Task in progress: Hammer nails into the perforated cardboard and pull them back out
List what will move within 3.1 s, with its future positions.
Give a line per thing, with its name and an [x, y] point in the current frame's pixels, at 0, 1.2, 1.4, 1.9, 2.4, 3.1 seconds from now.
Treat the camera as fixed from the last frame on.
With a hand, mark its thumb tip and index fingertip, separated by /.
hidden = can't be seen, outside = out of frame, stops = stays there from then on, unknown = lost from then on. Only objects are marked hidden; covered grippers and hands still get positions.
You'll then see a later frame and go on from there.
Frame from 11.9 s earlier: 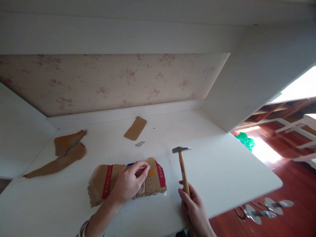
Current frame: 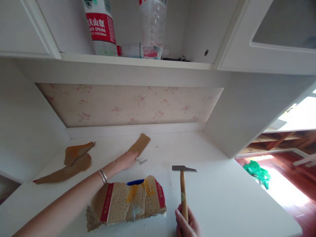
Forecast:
perforated cardboard with red stripes: [127, 202] [127, 202] [127, 202] [127, 202] [127, 202] [136, 189]
small steel nail: hidden [148, 185] [149, 184] [149, 185] [150, 185] [152, 190]
left hand: [136, 159]/[137, 161] [146, 189]/[151, 185] [147, 188]/[150, 181] [148, 187]/[151, 183] [149, 188]/[151, 183] [149, 193]/[153, 186]

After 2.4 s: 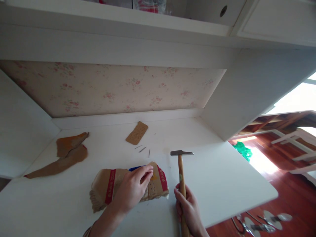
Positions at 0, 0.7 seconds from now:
perforated cardboard with red stripes: [129, 186] [138, 176]

